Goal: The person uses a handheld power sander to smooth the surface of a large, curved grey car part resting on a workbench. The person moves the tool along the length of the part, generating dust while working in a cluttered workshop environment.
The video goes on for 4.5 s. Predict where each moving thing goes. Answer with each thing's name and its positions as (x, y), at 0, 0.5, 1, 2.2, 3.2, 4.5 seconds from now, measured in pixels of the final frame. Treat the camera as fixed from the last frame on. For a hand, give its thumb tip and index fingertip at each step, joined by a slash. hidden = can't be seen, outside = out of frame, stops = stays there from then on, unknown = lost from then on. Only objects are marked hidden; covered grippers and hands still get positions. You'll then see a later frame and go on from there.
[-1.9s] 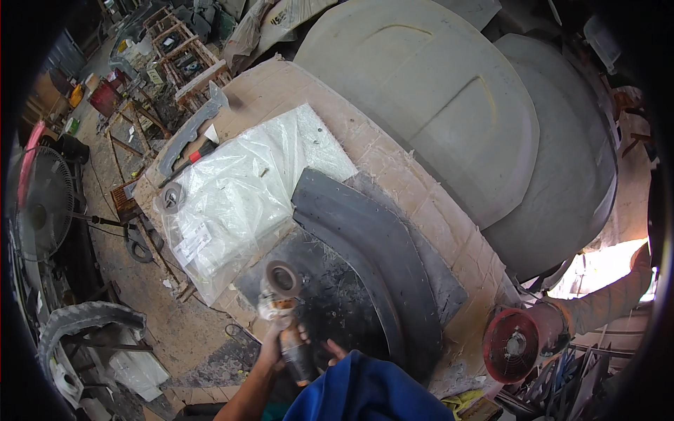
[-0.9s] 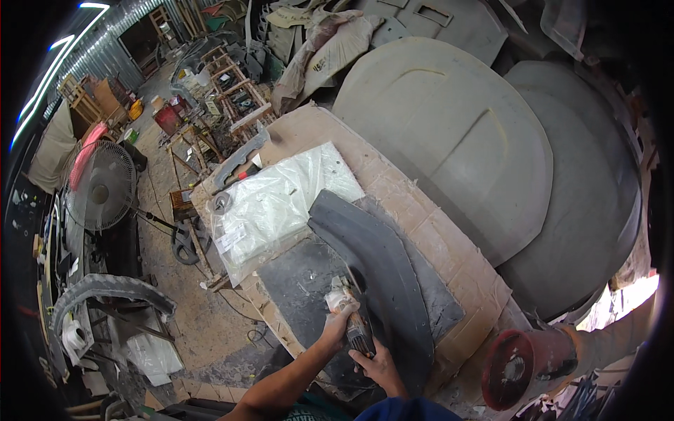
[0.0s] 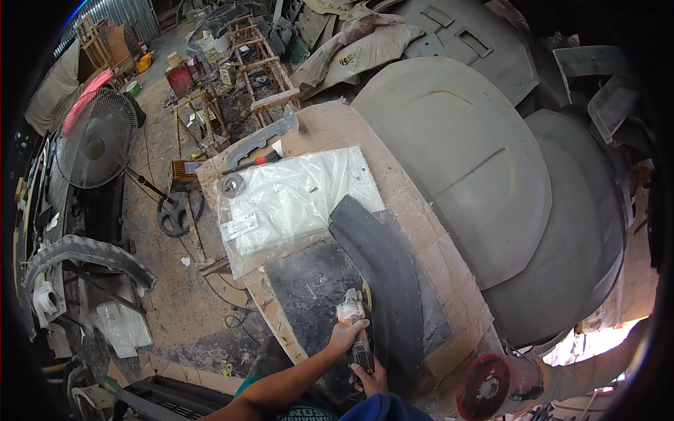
handheld power sander: (357, 326) (357, 326) (356, 325) (352, 329) (349, 312) (348, 311)
left hand: (367, 321)/(364, 322) (366, 322)/(363, 324) (366, 323)/(362, 325) (364, 329)/(361, 331) (359, 308)/(358, 310) (358, 308)/(357, 310)
right hand: (353, 366)/(356, 358) (350, 365)/(355, 356) (350, 366)/(354, 357) (342, 370)/(349, 361) (343, 353)/(353, 339) (344, 352)/(350, 341)

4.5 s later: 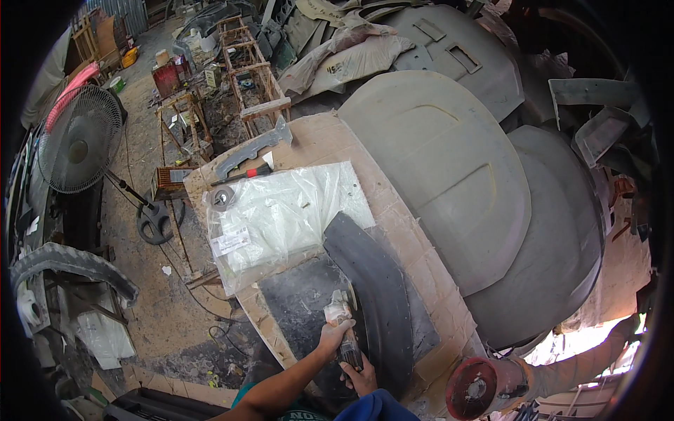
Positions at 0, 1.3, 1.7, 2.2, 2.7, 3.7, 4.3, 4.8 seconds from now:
handheld power sander: (343, 325) (349, 333) (347, 329) (339, 318) (320, 320) (225, 339) (270, 319) (333, 353)
curved dark grey fender flare: (381, 287) (381, 287) (381, 287) (381, 287) (381, 287) (390, 305) (394, 337) (377, 310)
left hand: (353, 322)/(351, 323) (358, 330)/(356, 331) (357, 325)/(354, 327) (348, 313)/(347, 313) (323, 314)/(325, 313) (224, 331)/(233, 331) (274, 308)/(279, 310) (340, 340)/(341, 339)
right hand: (342, 364)/(347, 353) (346, 373)/(351, 361) (348, 369)/(351, 359) (342, 358)/(347, 344) (338, 361)/(345, 337) (358, 318)/(364, 319) (331, 410)/(333, 414) (338, 399)/(324, 392)

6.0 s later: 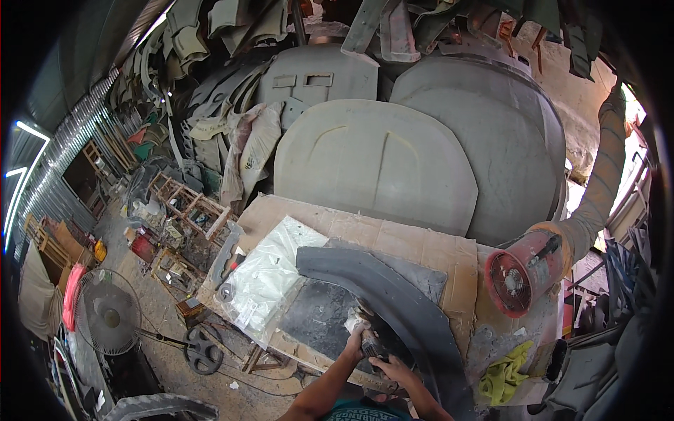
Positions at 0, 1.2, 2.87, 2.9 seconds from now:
handheld power sander: (364, 335) (327, 304) (352, 314) (353, 315)
left hand: (366, 325)/(370, 325) (331, 298)/(334, 299) (359, 311)/(360, 311) (360, 311)/(361, 311)
right hand: (371, 359)/(378, 364) (349, 327)/(355, 312) (368, 340)/(377, 326) (368, 341)/(377, 327)

